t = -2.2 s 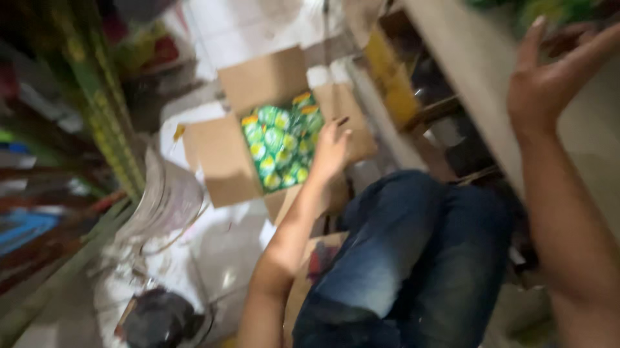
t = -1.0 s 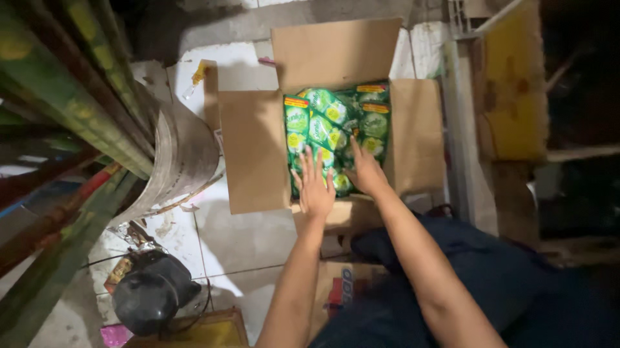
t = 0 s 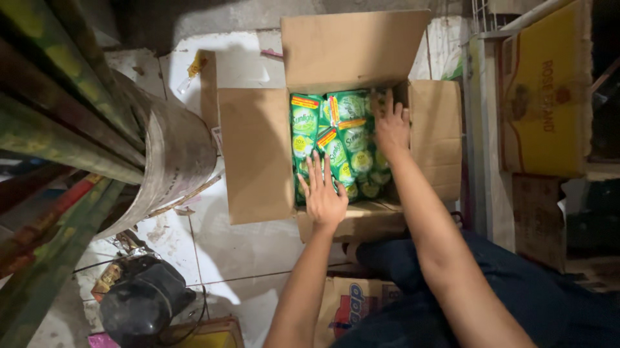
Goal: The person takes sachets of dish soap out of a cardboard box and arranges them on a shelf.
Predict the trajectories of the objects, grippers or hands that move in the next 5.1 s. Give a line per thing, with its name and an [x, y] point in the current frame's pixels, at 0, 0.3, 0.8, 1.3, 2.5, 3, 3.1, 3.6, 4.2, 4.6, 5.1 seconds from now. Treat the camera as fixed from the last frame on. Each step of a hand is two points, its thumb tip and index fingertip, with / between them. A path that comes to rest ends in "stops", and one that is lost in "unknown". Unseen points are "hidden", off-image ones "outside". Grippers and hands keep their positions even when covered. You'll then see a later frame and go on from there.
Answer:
bunch of green dish soap sachets: hidden hidden [346, 133] [343, 134] [410, 198] outside outside outside outside outside outside
left hand: [337, 183]/[323, 153] [339, 182]/[325, 153] [341, 183]/[320, 154] [338, 185]/[316, 155] [328, 182]/[317, 165] outside outside outside outside outside outside
right hand: [373, 134]/[376, 93] [361, 132]/[371, 123] [319, 157]/[336, 100] [322, 155]/[334, 102] [425, 197]/[455, 168] outside outside outside outside outside outside

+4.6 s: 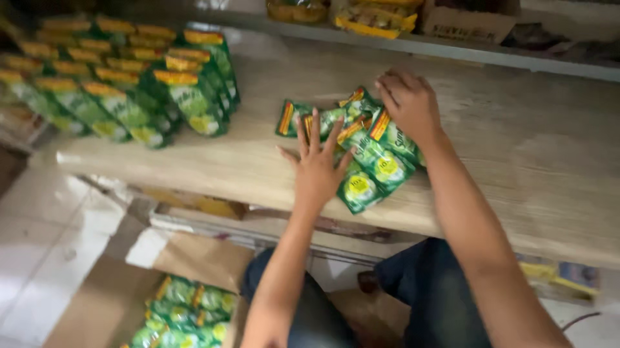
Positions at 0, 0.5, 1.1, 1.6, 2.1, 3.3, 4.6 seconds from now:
bunch of green dish soap sachets: [358, 147] [359, 148] [360, 149] [354, 151] [372, 147] hidden hidden
green Sunlight dish soap sachet: [380, 160] [380, 160] [380, 160] [380, 160] [374, 162] [326, 120] [201, 108]
left hand: [354, 153]/[341, 119] [339, 140]/[335, 118] [339, 148]/[328, 121] [316, 145]/[303, 127] [334, 147]/[324, 146] [325, 142]/[324, 143] [226, 151]/[192, 122]
right hand: [380, 87]/[381, 81] [365, 118]/[365, 109] [360, 121]/[363, 112] [364, 146]/[368, 108] [361, 145]/[385, 127] [363, 142]/[358, 130] [225, 132]/[230, 132]

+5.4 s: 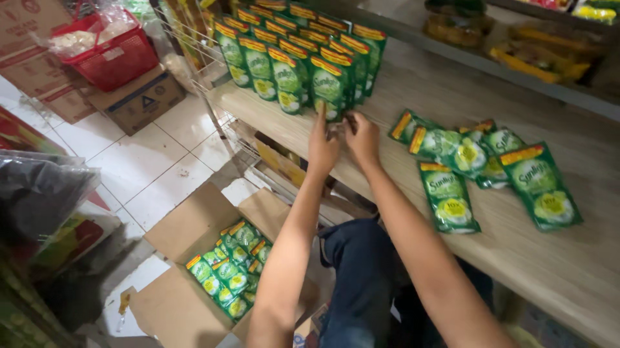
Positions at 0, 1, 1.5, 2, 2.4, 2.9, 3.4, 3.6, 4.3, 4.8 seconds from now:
green Sunlight dish soap sachet: hidden [372, 64] [374, 61] [375, 71] [371, 74] [380, 80] [382, 146] [384, 163] [374, 184] [361, 188]
left hand: [334, 132]/[320, 99] [405, 168]/[406, 143] [365, 131]/[375, 95] [363, 134]/[373, 104] [368, 135]/[374, 103] [363, 133]/[365, 100] [382, 162]/[377, 139] [378, 186]/[376, 164] [348, 199]/[354, 184] [358, 206]/[359, 181]
right hand: [345, 117]/[347, 112] [439, 148]/[458, 131] [382, 92]/[378, 78] [381, 86]/[381, 84] [385, 104]/[392, 79] [381, 102]/[379, 94] [395, 157]/[396, 150] [391, 182]/[391, 173] [392, 208]/[385, 196] [381, 203]/[379, 193]

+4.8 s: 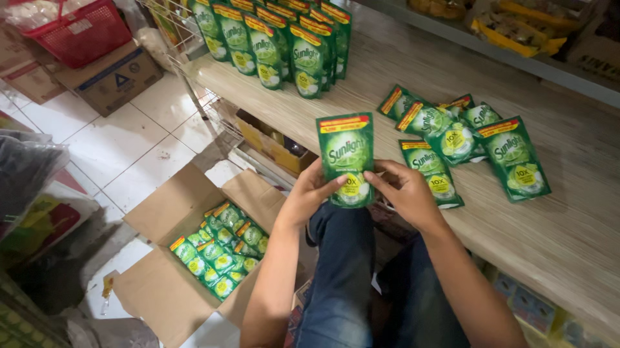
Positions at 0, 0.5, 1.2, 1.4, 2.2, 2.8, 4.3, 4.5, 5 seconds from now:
green Sunlight dish soap sachet: [347, 160] [314, 89] [306, 72] stops
green Sunlight dish soap sachet: [441, 132] [441, 132] [441, 132] [441, 132] [445, 118] [421, 137] [329, 187] [373, 168] [392, 165]
left hand: [344, 180]/[344, 154] [295, 117]/[278, 91] [310, 118]/[292, 89] [309, 115]/[293, 87] [392, 139]/[386, 113] [391, 142]/[381, 119] [293, 161]/[291, 148] [342, 193]/[319, 153] [373, 193]/[371, 180]
right hand: [367, 176]/[365, 166] [336, 98]/[339, 94] [316, 98]/[321, 94] [315, 99]/[320, 94] [433, 109]/[453, 94] [413, 153]/[426, 132] [372, 200]/[362, 202] [397, 191]/[393, 187] [400, 195]/[420, 186]

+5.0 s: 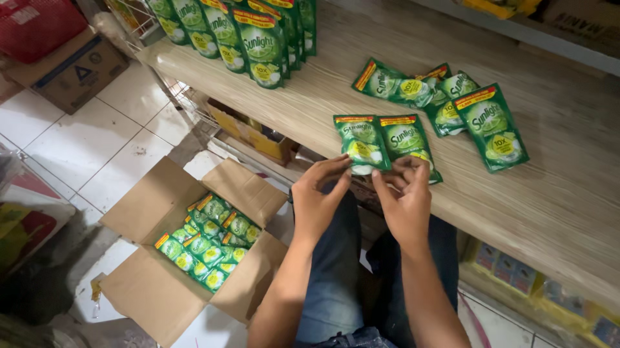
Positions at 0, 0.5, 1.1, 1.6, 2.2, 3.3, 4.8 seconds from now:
green Sunlight dish soap sachet: [361, 143] [351, 144] [353, 150] [321, 129] [353, 97] [349, 22] [343, 43]
green Sunlight dish soap sachet: [395, 85] [395, 85] [395, 85] [395, 85] [395, 85] [395, 85] [378, 119]
left hand: [348, 173]/[346, 160] [333, 176]/[326, 166] [342, 167]/[338, 146] [321, 151]/[304, 122] [339, 107]/[332, 93] [333, 81]/[336, 61] [331, 149]/[325, 128]
right hand: [377, 172]/[396, 162] [370, 175]/[371, 167] [369, 185]/[371, 172] [347, 105]/[352, 77] [368, 99]/[369, 93] [357, 42]/[364, 51] [380, 121]/[389, 108]

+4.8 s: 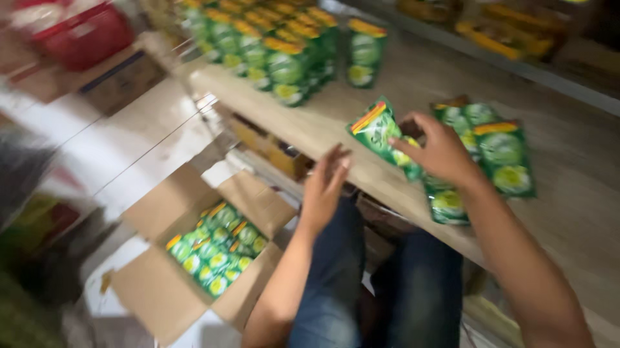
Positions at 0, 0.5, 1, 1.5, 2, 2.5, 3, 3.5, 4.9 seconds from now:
green Sunlight dish soap sachet: [387, 138] [257, 234] [265, 238] [286, 210] [289, 201] [293, 204] [342, 170] [373, 64] [363, 60]
left hand: [344, 165]/[339, 145] [261, 210]/[266, 203] [264, 218]/[276, 219] [291, 230]/[292, 216] [295, 231]/[288, 210] [291, 233]/[284, 207] [323, 183]/[325, 176] [346, 93]/[340, 69] [353, 114]/[354, 86]
right hand: [392, 144]/[402, 133] [306, 226]/[300, 218] [310, 240]/[307, 239] [313, 219]/[310, 220] [313, 230]/[309, 212] [324, 233]/[321, 214] [366, 181]/[361, 177] [382, 68]/[384, 83] [391, 89]/[409, 78]

